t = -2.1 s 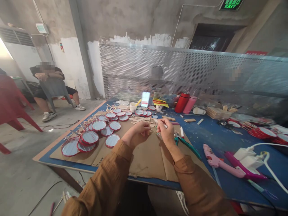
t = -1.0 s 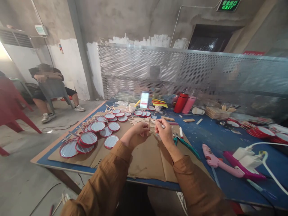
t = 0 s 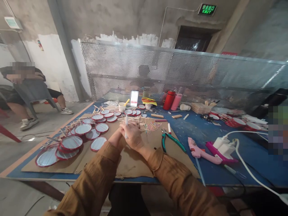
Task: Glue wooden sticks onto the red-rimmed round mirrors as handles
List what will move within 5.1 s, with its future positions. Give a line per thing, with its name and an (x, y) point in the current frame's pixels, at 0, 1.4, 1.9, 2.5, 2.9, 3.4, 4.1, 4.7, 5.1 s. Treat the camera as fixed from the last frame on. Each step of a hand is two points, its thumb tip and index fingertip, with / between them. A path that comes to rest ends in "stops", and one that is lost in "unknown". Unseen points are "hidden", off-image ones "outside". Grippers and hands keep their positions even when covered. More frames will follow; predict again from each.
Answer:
pale lavender pen: (126, 125) (144, 126) (152, 124) (148, 140) stops
white pen with red end: (169, 128) (169, 128) (169, 128) (169, 128) (169, 128) (163, 121) (147, 122) (144, 125) (144, 125)
left hand: (139, 126)/(140, 123) (144, 126)/(142, 127) (141, 129)/(139, 129) (140, 127)/(138, 129) stops
right hand: (122, 129)/(119, 125) (138, 125)/(137, 117) (148, 115)/(146, 120) (165, 126)/(160, 125) (169, 128)/(171, 128) (163, 117)/(162, 116) (144, 118)/(145, 120) (141, 122)/(142, 124) (141, 122)/(141, 124)

